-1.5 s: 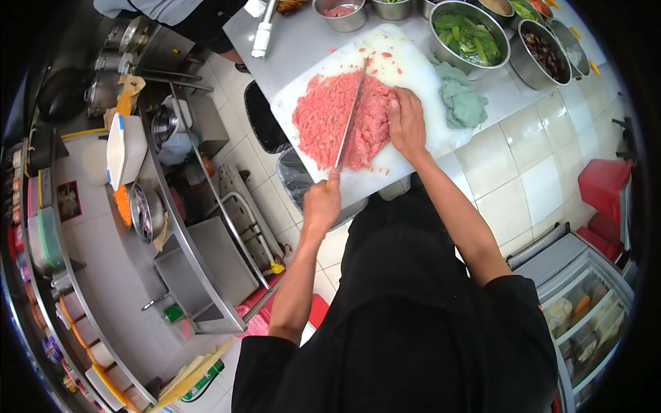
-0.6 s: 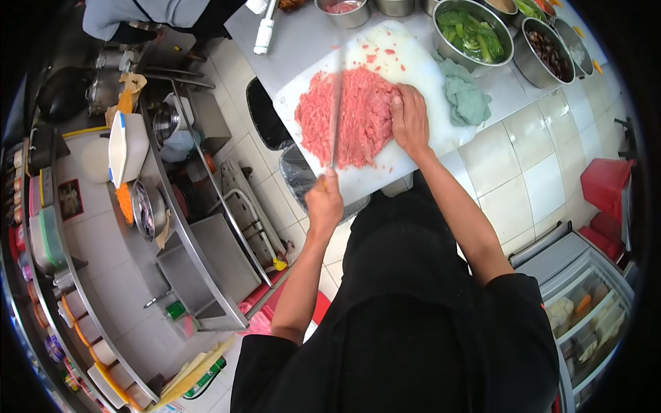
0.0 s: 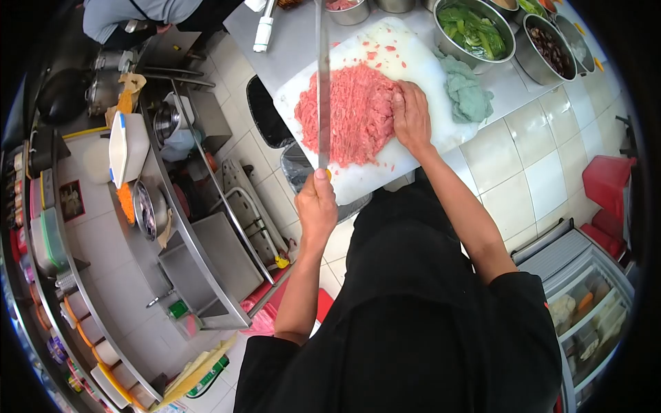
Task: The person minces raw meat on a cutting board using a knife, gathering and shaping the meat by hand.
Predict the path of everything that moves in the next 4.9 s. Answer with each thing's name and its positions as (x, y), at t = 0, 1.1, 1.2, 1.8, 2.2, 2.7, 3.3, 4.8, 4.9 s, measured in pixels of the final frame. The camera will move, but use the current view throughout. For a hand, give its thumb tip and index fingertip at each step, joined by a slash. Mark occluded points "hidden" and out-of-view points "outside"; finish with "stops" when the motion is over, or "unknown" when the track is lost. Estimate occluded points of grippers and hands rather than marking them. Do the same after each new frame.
long knife with yellow handle: (323, 106) (348, 117) (361, 130) (348, 109) (356, 134) (355, 118) (353, 130) (338, 122) (326, 110)
left hand: (323, 170)/(330, 187) (339, 179)/(345, 193) (347, 174)/(346, 190) (344, 169)/(345, 186) (344, 170)/(344, 188) (339, 164)/(338, 187) (340, 171)/(338, 190) (330, 175)/(334, 194) (330, 175)/(334, 190)

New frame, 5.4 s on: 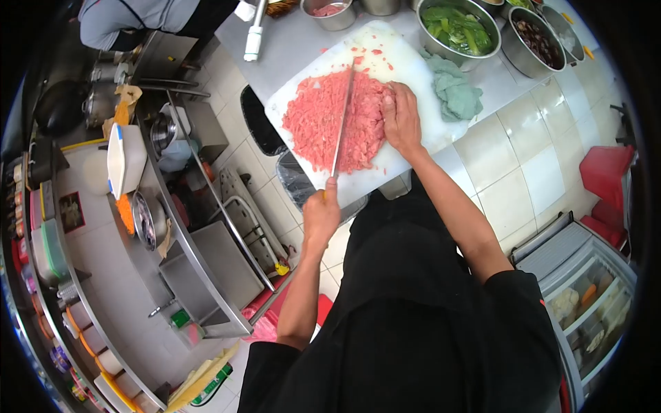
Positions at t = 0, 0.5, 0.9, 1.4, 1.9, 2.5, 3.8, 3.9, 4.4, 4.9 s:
long knife with yellow handle: (340, 136) (326, 123) (312, 118) (347, 135) (336, 109) (355, 126) (346, 135) (345, 131) (328, 115) (343, 135)
left hand: (328, 181)/(329, 201) (321, 182)/(329, 197) (317, 180)/(325, 196) (334, 179)/(336, 202) (332, 173)/(339, 194) (337, 168)/(336, 191) (330, 177)/(332, 194) stops

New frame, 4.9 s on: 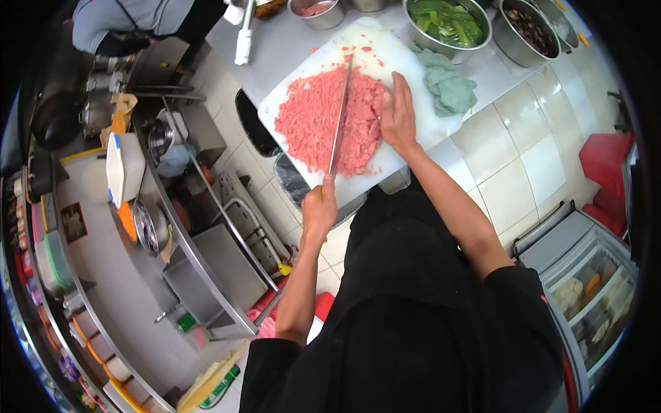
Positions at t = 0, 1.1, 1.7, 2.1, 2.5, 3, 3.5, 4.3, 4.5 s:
long knife with yellow handle: (337, 134) (323, 124) (328, 136) (325, 134) (314, 122) (336, 137) (333, 122) (301, 137) (291, 144)
left hand: (325, 177)/(328, 196) (313, 173)/(320, 196) (317, 177)/(320, 194) (315, 178)/(319, 199) (311, 176)/(323, 202) (324, 182)/(332, 200) (322, 177)/(328, 198) (304, 186)/(326, 205) (302, 193)/(323, 206)

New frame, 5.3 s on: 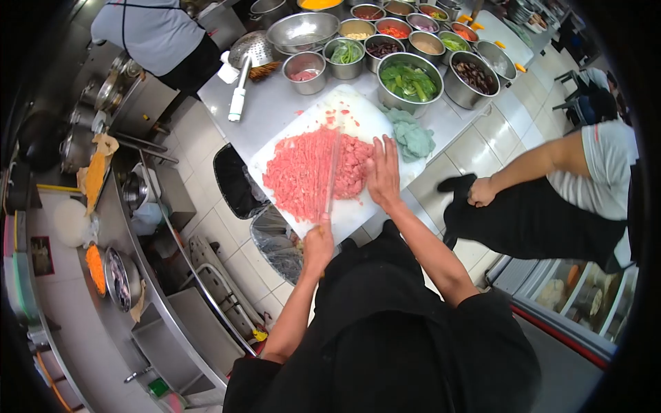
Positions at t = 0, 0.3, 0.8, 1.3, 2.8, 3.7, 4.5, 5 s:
long knife with yellow handle: (330, 186) (323, 164) (345, 170) (331, 150) (335, 176) (320, 152) (337, 182) (335, 160)
left hand: (319, 218)/(322, 235) (325, 211)/(326, 236) (334, 211)/(332, 232) (331, 205)/(335, 229) (326, 210)/(322, 232) (316, 208)/(323, 229) (325, 213)/(326, 233) (326, 202)/(329, 228)
right hand: (368, 160)/(375, 139) (375, 158)/(384, 140) (381, 156)/(388, 141) (381, 156)/(387, 140) unknown

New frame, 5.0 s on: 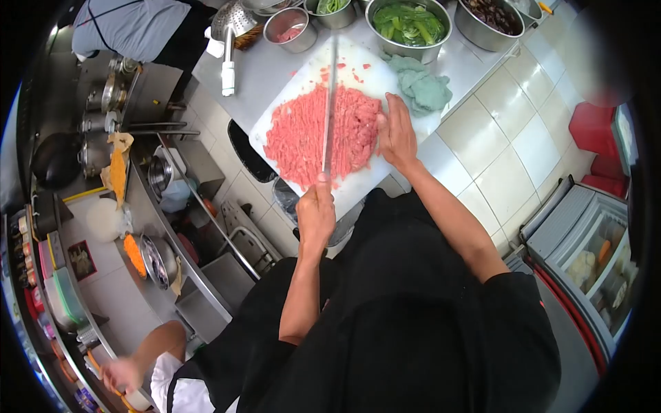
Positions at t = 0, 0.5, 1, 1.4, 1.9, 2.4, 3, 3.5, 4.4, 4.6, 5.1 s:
long knife with yellow handle: (329, 126) (332, 144) (323, 128) (307, 123) (330, 142) (310, 135) (321, 145) (301, 126) (350, 137) (324, 120) (348, 138)
left hand: (323, 176)/(332, 199) (324, 188)/(335, 204) (318, 181)/(329, 206) (312, 183)/(326, 208) (319, 182)/(325, 201) (306, 182)/(319, 208) (312, 185)/(322, 211) (308, 186)/(324, 208) (341, 178)/(343, 201) (330, 180)/(340, 198) (341, 178)/(344, 201)

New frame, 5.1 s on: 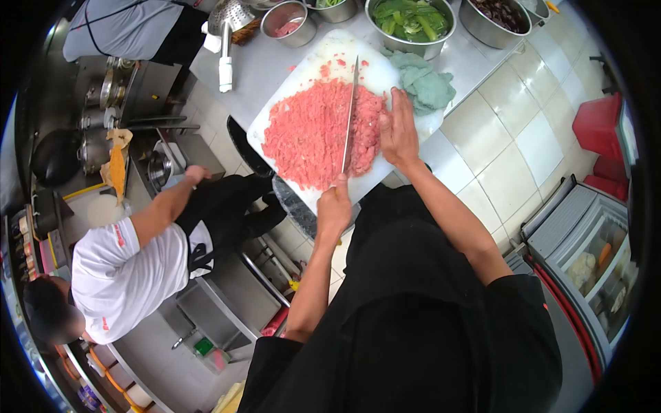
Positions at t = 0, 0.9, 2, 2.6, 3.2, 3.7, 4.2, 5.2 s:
long knife with yellow handle: (348, 135) (327, 125) (334, 136) (316, 125) (332, 131) (328, 132) (289, 144) (313, 113)
left hand: (340, 177)/(343, 199) (327, 184)/(336, 202) (325, 186)/(334, 204) (316, 184)/(327, 205) (321, 184)/(329, 207) (325, 190)/(332, 211) (284, 187)/(304, 213) (321, 174)/(331, 193)
right hand: (380, 116)/(395, 92) (380, 116)/(395, 91) (380, 116)/(397, 91) (379, 116)/(396, 92) (382, 112)/(398, 88) (384, 115)/(398, 91) (360, 119)/(379, 93) (384, 100)/(386, 83)

